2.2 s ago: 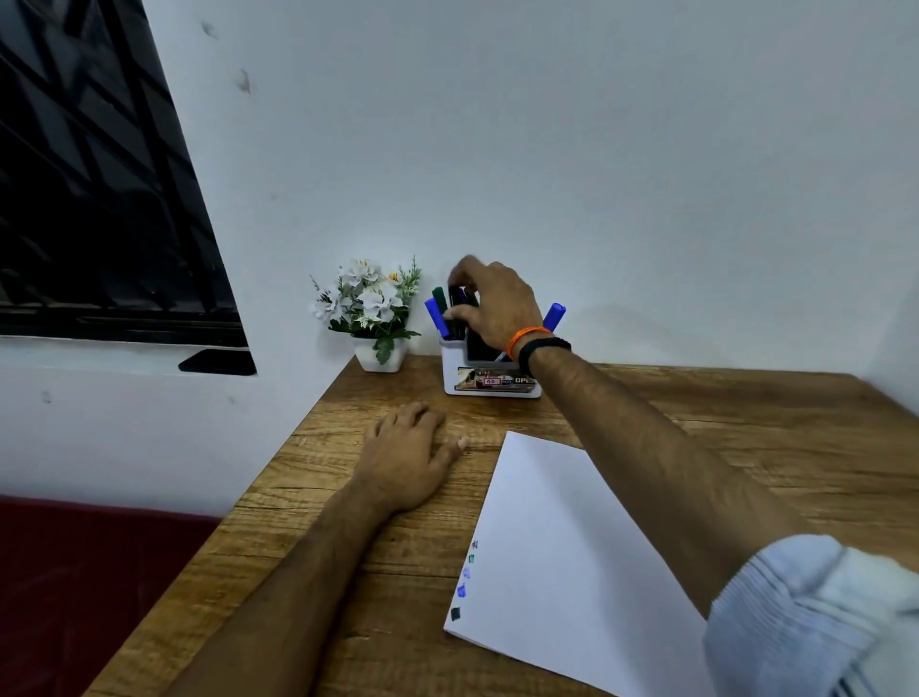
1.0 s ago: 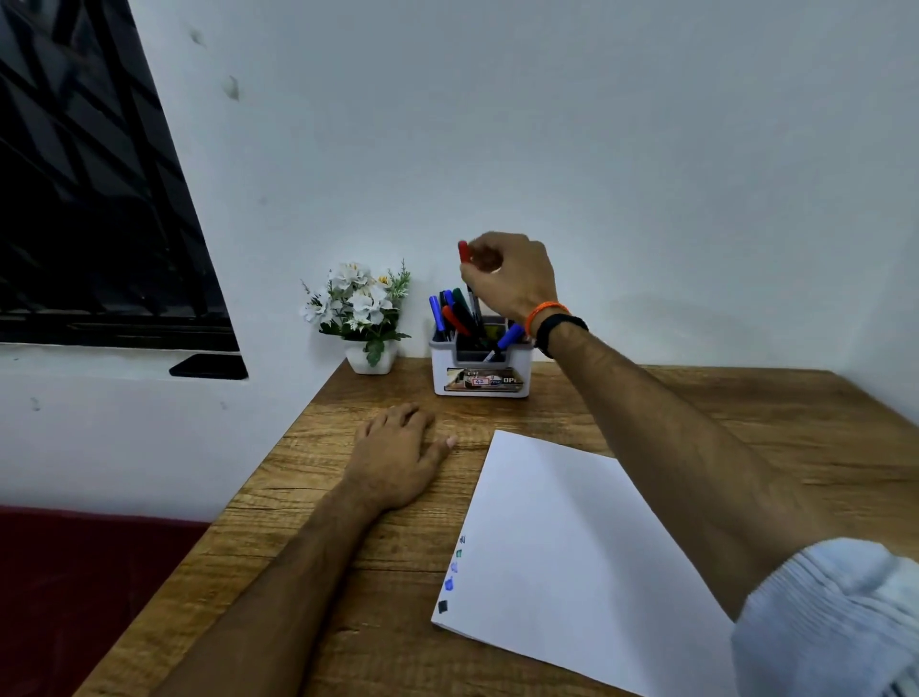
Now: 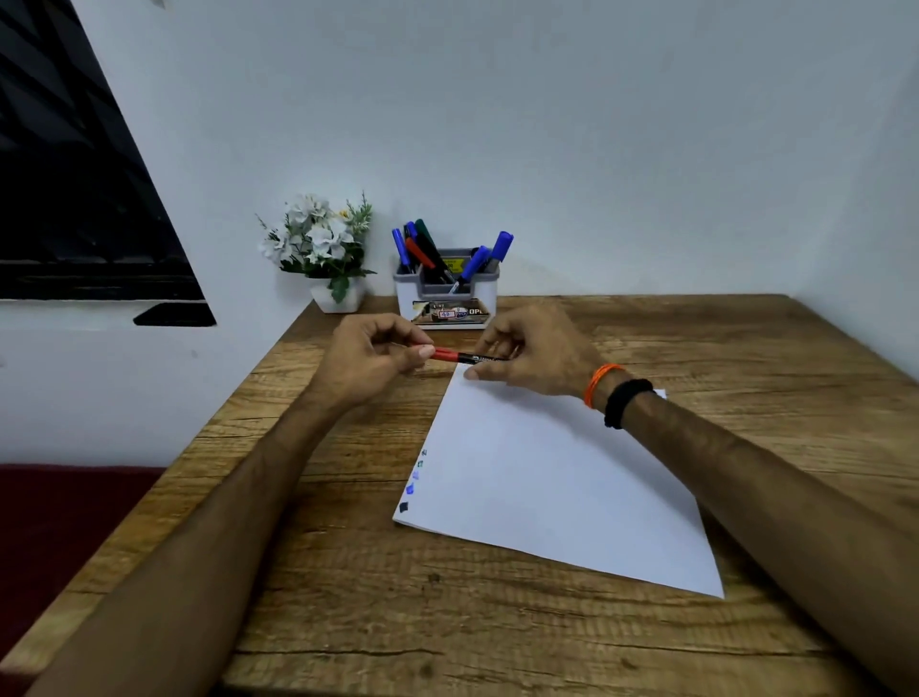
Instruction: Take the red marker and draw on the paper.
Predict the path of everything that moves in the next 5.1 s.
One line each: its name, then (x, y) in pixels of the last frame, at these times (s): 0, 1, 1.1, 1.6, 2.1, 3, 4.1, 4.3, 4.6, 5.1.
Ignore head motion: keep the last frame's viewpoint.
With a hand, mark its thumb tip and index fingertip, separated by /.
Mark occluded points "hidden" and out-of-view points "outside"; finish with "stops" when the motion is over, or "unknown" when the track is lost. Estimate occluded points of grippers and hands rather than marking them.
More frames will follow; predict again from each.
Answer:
red-capped marker: (467, 358) (488, 349) (488, 350) (493, 345) (492, 358) (489, 385) stops
left hand: (432, 354)/(429, 344) (467, 365)/(470, 373) (468, 366)/(470, 373) (475, 358)/(480, 365) (457, 402)/(460, 379) (445, 414)/(458, 394) stops
right hand: (463, 371)/(477, 355) (461, 344)/(470, 354) (458, 348)/(473, 358) (467, 342)/(484, 356) (487, 351)/(456, 355) (441, 416)/(433, 423) stops

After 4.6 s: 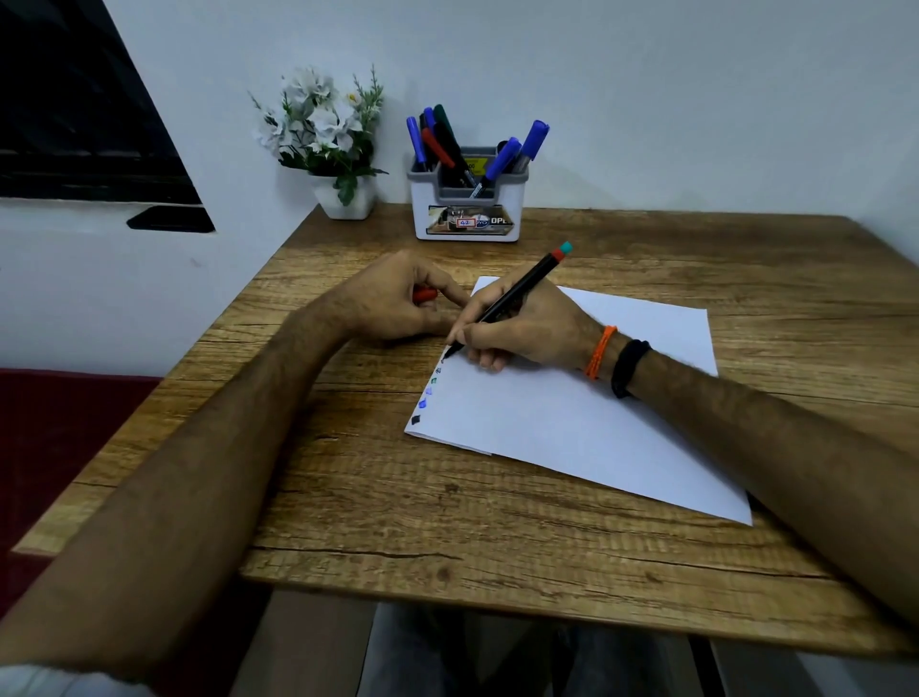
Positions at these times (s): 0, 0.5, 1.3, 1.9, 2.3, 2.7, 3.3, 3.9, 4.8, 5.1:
red-capped marker: (510, 297) (510, 297) (532, 265) (543, 239) (507, 252) (481, 251) (506, 260) (464, 242) (433, 65) (420, 118)
left hand: (461, 321)/(477, 304) (459, 321)/(476, 303) (470, 322)/(476, 298) (453, 267)/(459, 255) (470, 267)/(480, 252) (455, 251)/(457, 247) (480, 257)/(483, 266) (450, 206)/(414, 175) (446, 274)/(438, 252) (445, 272)/(437, 252)
right hand: (463, 332)/(454, 339) (461, 332)/(454, 338) (472, 289)/(470, 285) (530, 236)/(491, 238) (496, 240)/(498, 247) (509, 235)/(508, 251) (523, 237)/(536, 258) (467, 263)/(473, 225) (418, 90)/outside (410, 120)/(417, 79)

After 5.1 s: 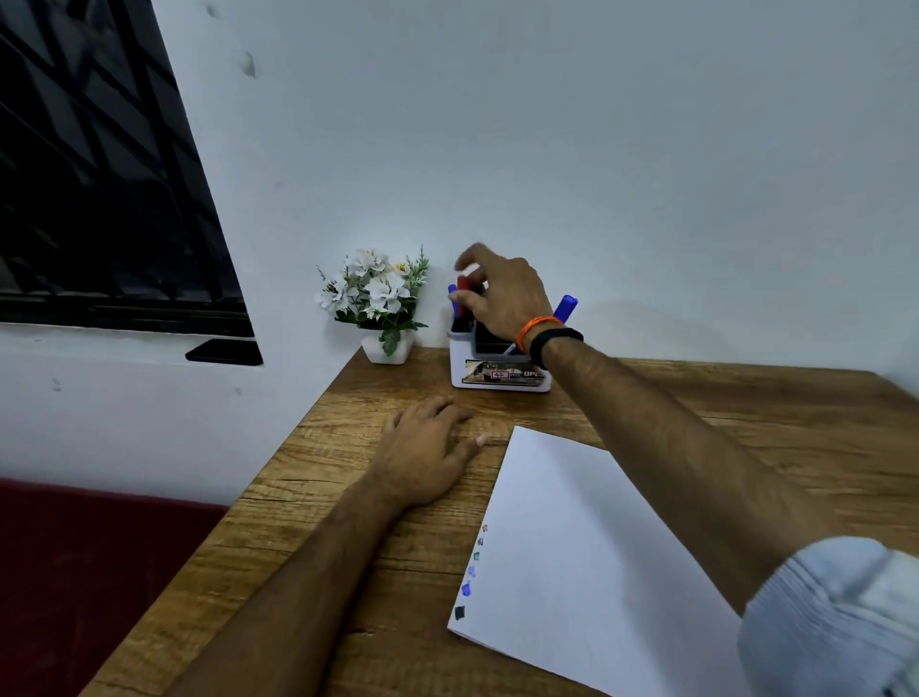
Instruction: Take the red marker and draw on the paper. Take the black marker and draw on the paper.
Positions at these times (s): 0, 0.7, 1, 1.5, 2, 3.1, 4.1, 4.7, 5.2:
black marker: hidden hidden hidden (492, 260) (517, 410) (562, 417) (561, 427) (572, 438) (556, 459)
left hand: (482, 430)/(473, 405) (482, 431)/(473, 407) (483, 430)/(474, 407) (484, 432)/(473, 409) (488, 434)/(472, 422) (525, 439)/(526, 440) (548, 433)/(550, 443) (498, 457)/(493, 439) (500, 485)/(496, 451)
right hand: (454, 293)/(460, 262) (483, 317)/(496, 294) (476, 315)/(494, 298) (486, 224)/(496, 217) (522, 425)/(509, 403) (536, 411)/(541, 423) (541, 421)/(558, 436) (517, 448)/(516, 451) (509, 486)/(500, 494)

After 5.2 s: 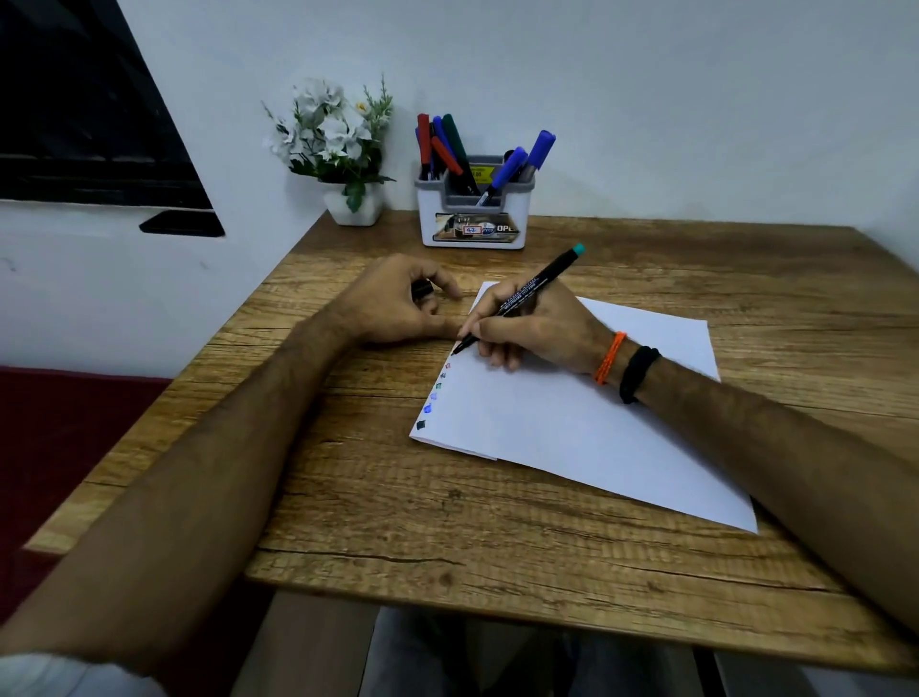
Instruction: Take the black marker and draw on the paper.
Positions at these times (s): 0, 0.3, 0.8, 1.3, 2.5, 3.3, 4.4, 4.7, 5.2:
black marker: (520, 297) (517, 300) (515, 302) (515, 300) (528, 290) (551, 236) (499, 261) stops
left hand: (465, 327)/(463, 298) (467, 325)/(463, 300) (467, 328)/(461, 301) (468, 327)/(462, 301) (465, 329)/(461, 301) (458, 268)/(471, 257) (466, 264)/(468, 264) (469, 262)/(471, 265) (474, 261)/(476, 261)
right hand: (473, 325)/(464, 333) (473, 328)/(467, 334) (470, 329)/(465, 336) (474, 329)/(468, 335) (480, 314)/(471, 323) (542, 236)/(506, 236) (513, 250)/(507, 259) (515, 254)/(517, 269) (513, 253)/(516, 269)

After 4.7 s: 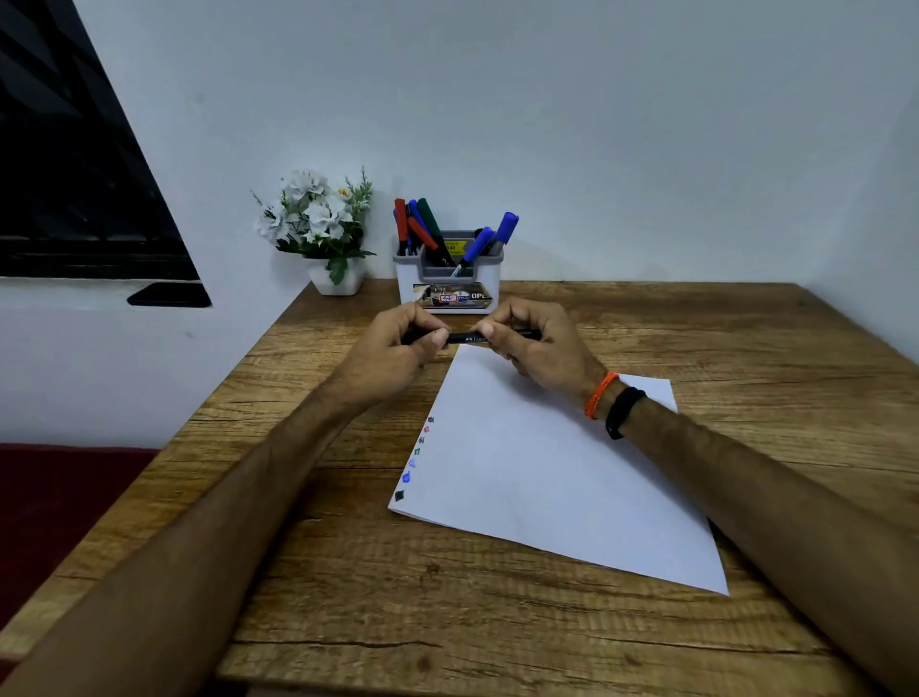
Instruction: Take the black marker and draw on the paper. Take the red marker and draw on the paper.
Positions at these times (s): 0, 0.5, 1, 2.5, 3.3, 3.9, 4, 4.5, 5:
black marker: (471, 336) (473, 336) (445, 323) (401, 226) stops
red-capped marker: (432, 244) (432, 244) (432, 244) hidden (421, 228) (426, 192) (422, 246) (468, 333) (465, 331)
left hand: (444, 332)/(446, 335) (448, 332)/(450, 332) (442, 297)/(409, 272) (427, 347)/(414, 325) (427, 347)/(414, 324) (426, 347)/(413, 325) (424, 347)/(413, 328) (424, 315)/(426, 313) (434, 331)/(433, 322)
right hand: (485, 324)/(489, 337) (484, 324)/(488, 337) (436, 346)/(450, 251) (415, 216)/(398, 195) (425, 240)/(421, 223) (410, 174)/(406, 166) (414, 241)/(420, 244) (469, 344)/(468, 321) (474, 341)/(485, 332)

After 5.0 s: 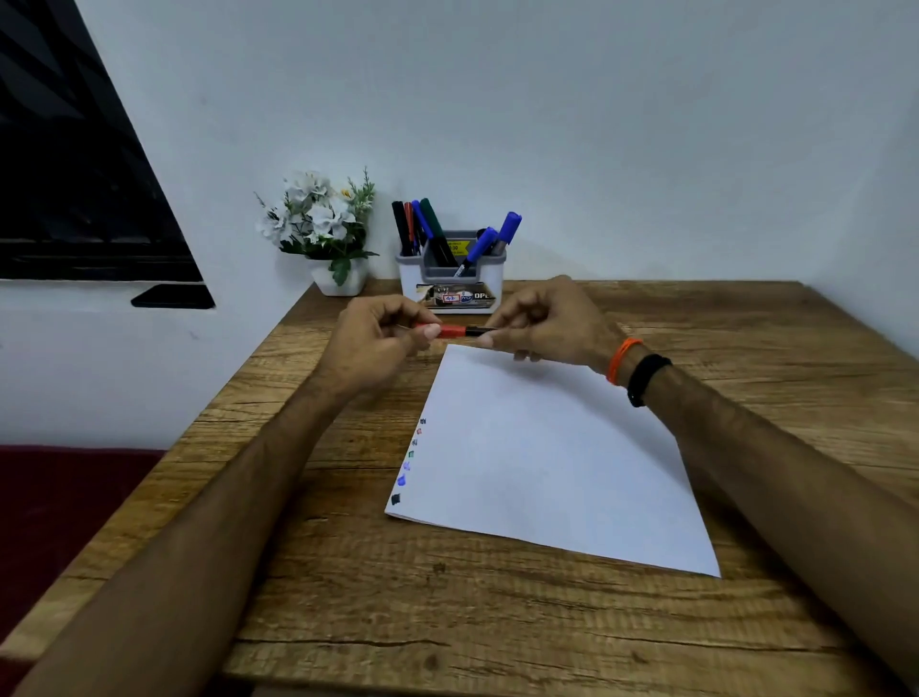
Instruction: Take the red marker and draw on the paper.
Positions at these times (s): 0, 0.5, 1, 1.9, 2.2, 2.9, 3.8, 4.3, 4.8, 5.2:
red-capped marker: (470, 331) (481, 325) (501, 320) (498, 334) (488, 352) stops
left hand: (438, 331)/(438, 322) (467, 343)/(466, 339) (478, 337)/(486, 349) (456, 396)/(459, 373) (438, 386)/(453, 371) stops
right hand: (479, 341)/(489, 332) (472, 315)/(465, 324) (463, 322)/(478, 342) (451, 350)/(462, 357) (441, 380)/(436, 384) (444, 391)/(436, 396) stops

